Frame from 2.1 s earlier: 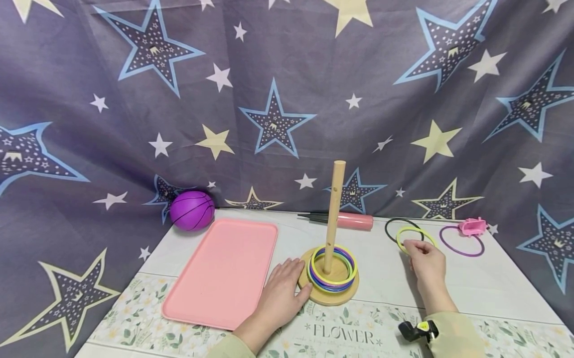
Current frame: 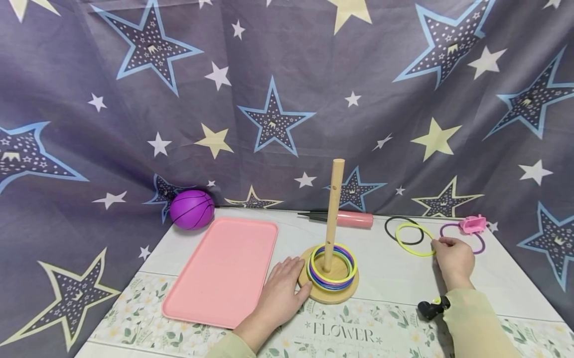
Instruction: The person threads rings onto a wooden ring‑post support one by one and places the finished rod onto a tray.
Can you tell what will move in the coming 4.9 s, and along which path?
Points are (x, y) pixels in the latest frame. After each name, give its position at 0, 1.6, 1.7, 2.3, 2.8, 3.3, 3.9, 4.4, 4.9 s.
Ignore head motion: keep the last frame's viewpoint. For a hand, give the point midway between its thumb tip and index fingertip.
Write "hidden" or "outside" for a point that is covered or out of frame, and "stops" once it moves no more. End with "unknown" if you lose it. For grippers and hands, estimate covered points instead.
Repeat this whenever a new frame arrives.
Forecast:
yellow plastic ring: (417, 240) (416, 246) (416, 245) (410, 236) (403, 224) (394, 218) (382, 200) (367, 187) (353, 181)
right hand: (430, 240) (427, 244) (427, 244) (417, 232) (410, 216) (401, 208) (391, 188) (377, 174) (365, 168)

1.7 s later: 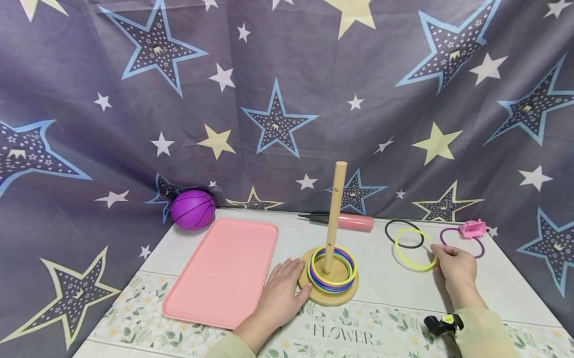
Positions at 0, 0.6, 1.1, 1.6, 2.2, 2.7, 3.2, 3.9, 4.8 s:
yellow plastic ring: (416, 249) (411, 239) (404, 227) (396, 220) (384, 202) (370, 189) (356, 182) (345, 197) (337, 221)
right hand: (427, 247) (417, 235) (411, 219) (402, 211) (393, 191) (380, 176) (367, 170) (356, 184) (346, 209)

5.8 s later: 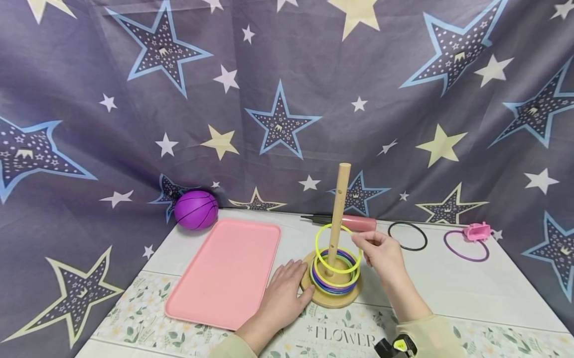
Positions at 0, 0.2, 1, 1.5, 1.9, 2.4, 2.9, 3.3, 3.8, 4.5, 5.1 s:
yellow plastic ring: (338, 249) (338, 251) (336, 259) (337, 261) stops
right hand: (347, 236) (346, 238) (344, 247) (343, 250) (344, 251) (345, 252) (360, 245) (385, 246) (389, 248) (396, 241) (395, 244)

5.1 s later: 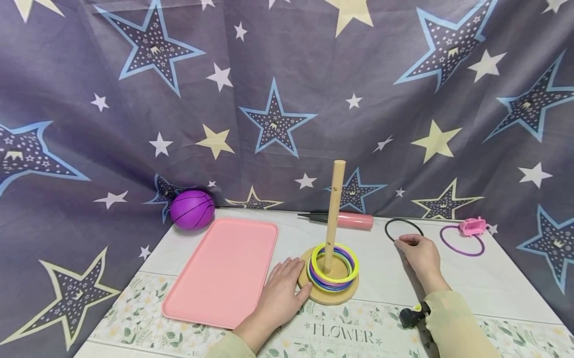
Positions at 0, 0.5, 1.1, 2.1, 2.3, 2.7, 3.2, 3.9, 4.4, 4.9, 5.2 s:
black plastic ring: (404, 233) (404, 234) (404, 235) (405, 233) (408, 233) (415, 231) (413, 231) (405, 216) (400, 208) (386, 212) (379, 216)
right hand: (392, 240) (390, 243) (391, 243) (392, 239) (398, 237) (410, 232) (418, 226) (418, 210) (416, 202) (402, 205) (395, 207)

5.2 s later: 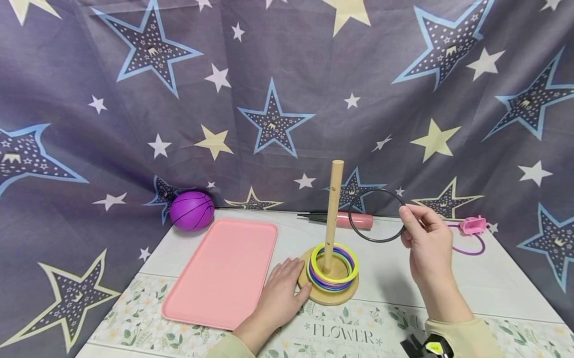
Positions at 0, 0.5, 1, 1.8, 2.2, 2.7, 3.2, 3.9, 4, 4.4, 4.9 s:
black plastic ring: (378, 216) (370, 214) (360, 192) (342, 179) (337, 189) (344, 211) (346, 230) (346, 247) (346, 248) (345, 253) (345, 260)
right hand: (394, 207) (388, 204) (379, 181) (359, 169) (353, 180) (354, 202) (356, 219) (354, 233) (353, 235) (351, 240) (350, 245)

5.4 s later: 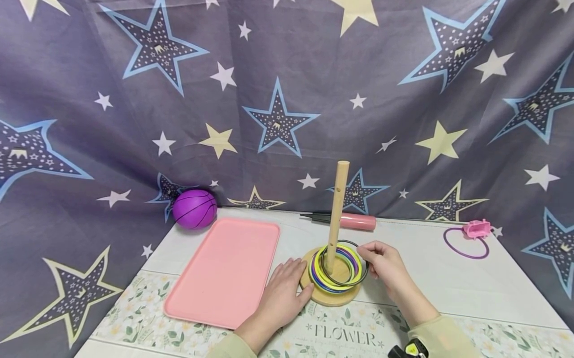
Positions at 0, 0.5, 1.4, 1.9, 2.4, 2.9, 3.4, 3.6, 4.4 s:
black plastic ring: (345, 264) (345, 265) (338, 266) (335, 273) stops
right hand: (351, 249) (351, 251) (343, 250) (352, 245) (388, 242) (424, 245) (439, 249) (440, 249) (445, 248)

